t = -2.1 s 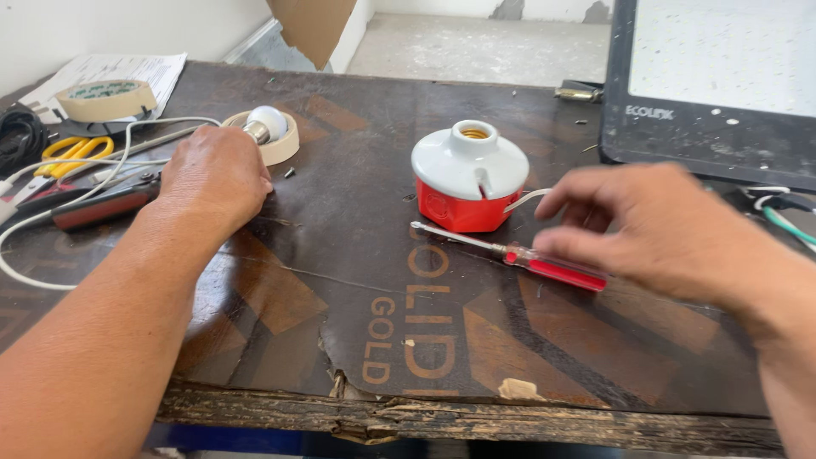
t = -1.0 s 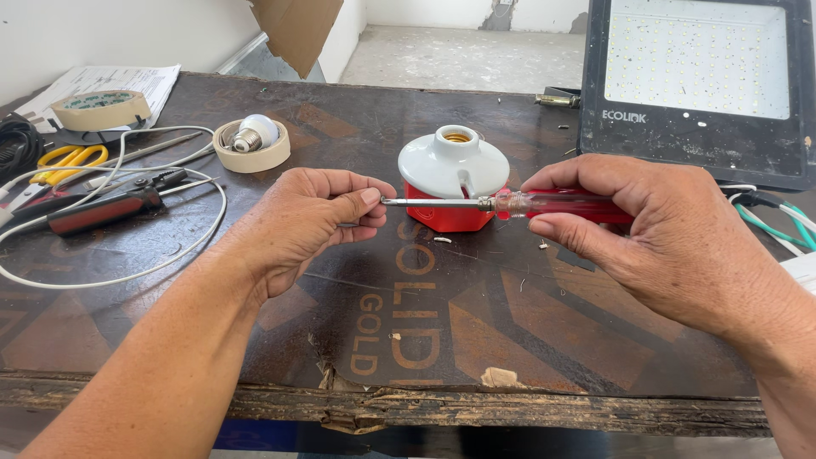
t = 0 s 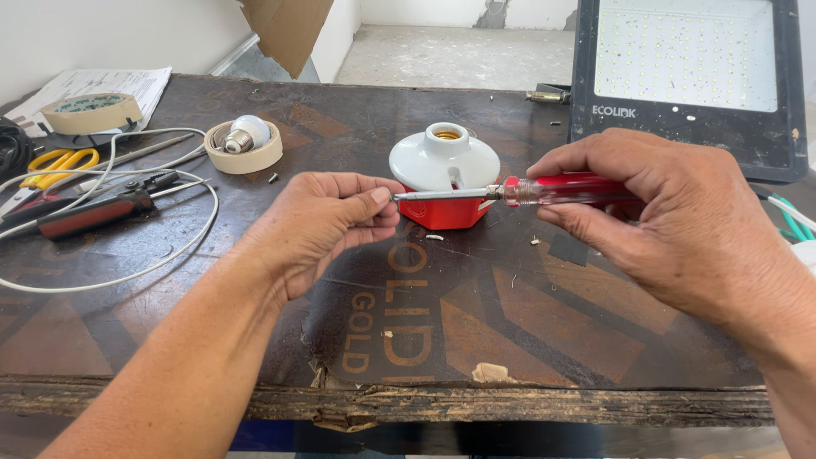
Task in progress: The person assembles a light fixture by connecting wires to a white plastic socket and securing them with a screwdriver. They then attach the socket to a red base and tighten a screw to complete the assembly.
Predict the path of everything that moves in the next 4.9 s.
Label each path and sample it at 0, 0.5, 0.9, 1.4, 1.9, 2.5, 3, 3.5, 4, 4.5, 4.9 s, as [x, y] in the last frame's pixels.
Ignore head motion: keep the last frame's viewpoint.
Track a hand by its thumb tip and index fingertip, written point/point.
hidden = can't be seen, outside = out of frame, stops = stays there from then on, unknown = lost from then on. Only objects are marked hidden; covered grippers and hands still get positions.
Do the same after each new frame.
red-handled screwdriver: [520, 191] [531, 174] [536, 59] [484, 77] [480, 84] [483, 87] [494, 82] [498, 85] [488, 88] [480, 88] [479, 90]
small metal screw: [391, 198] [409, 204] [453, 189] [454, 194] [458, 196] stops
left hand: [385, 191]/[401, 195] [401, 195]/[421, 194] [379, 138]/[377, 155] [417, 140]/[419, 136] [433, 111]/[445, 104] [463, 129]/[463, 101] [514, 106]/[488, 98] [532, 111]/[493, 89] [526, 112]/[488, 93] [517, 106]/[486, 99] [502, 106]/[486, 109]
right hand: [550, 218]/[540, 182] [555, 172]/[555, 156] [562, 7]/[566, 19] [480, 44]/[492, 43] [471, 61]/[482, 56] [472, 63]/[487, 60] [476, 57]/[491, 34] [491, 49]/[506, 42] [486, 50]/[494, 48] [487, 45]/[486, 44] [501, 40]/[482, 8]

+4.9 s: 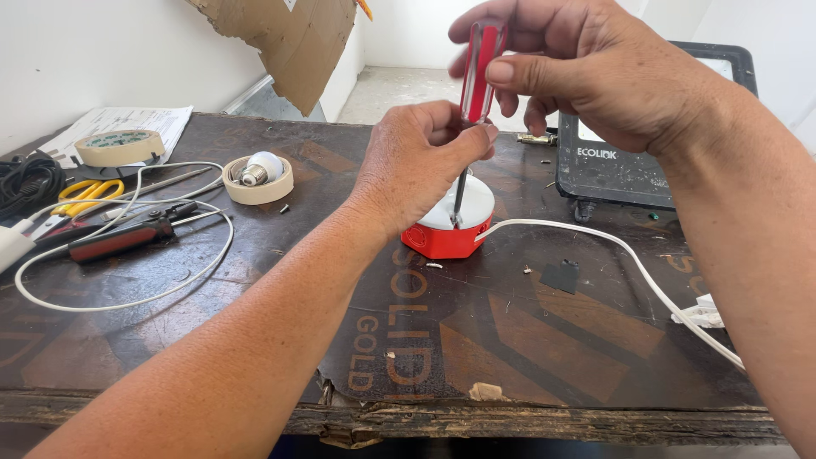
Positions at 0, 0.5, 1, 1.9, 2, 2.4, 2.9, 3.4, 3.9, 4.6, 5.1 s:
red-handled screwdriver: [473, 119] [474, 117] [478, 119] [499, 126] [489, 124] [471, 111] [459, 112] [450, 123] [446, 119] [475, 111] [475, 113]
left hand: [496, 133]/[481, 135] [505, 134]/[480, 127] [477, 245]/[458, 156] [472, 246]/[452, 161] [473, 245]/[454, 159] [480, 242]/[459, 154] [480, 243]/[457, 156] [484, 245]/[457, 159] [480, 236]/[450, 151] [483, 234]/[458, 149] [482, 235]/[456, 149]
right hand: [490, 76]/[474, 46] [482, 80]/[469, 50] [480, 75]/[478, 62] [454, 88]/[460, 94] [443, 66]/[450, 88] [421, 9]/[472, 65] outside/[447, 84] [406, 11]/[460, 79] outside/[440, 76] outside/[510, 50] outside/[501, 49]

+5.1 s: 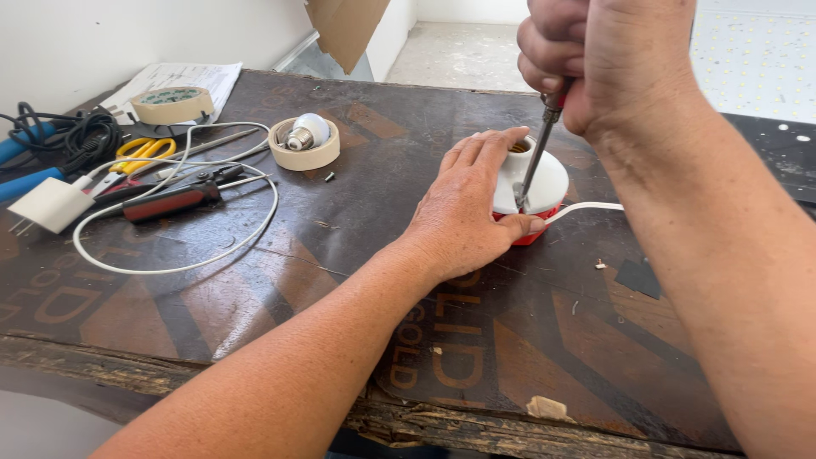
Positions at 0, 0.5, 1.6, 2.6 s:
red-handled screwdriver: [557, 89] hidden [560, 287] [638, 226]
white lamp socket on red base: [524, 190] [524, 190] [443, 198] [487, 192]
left hand: [544, 231]/[521, 131] [545, 203]/[483, 99] [431, 145]/[452, 157] [503, 232]/[424, 131]

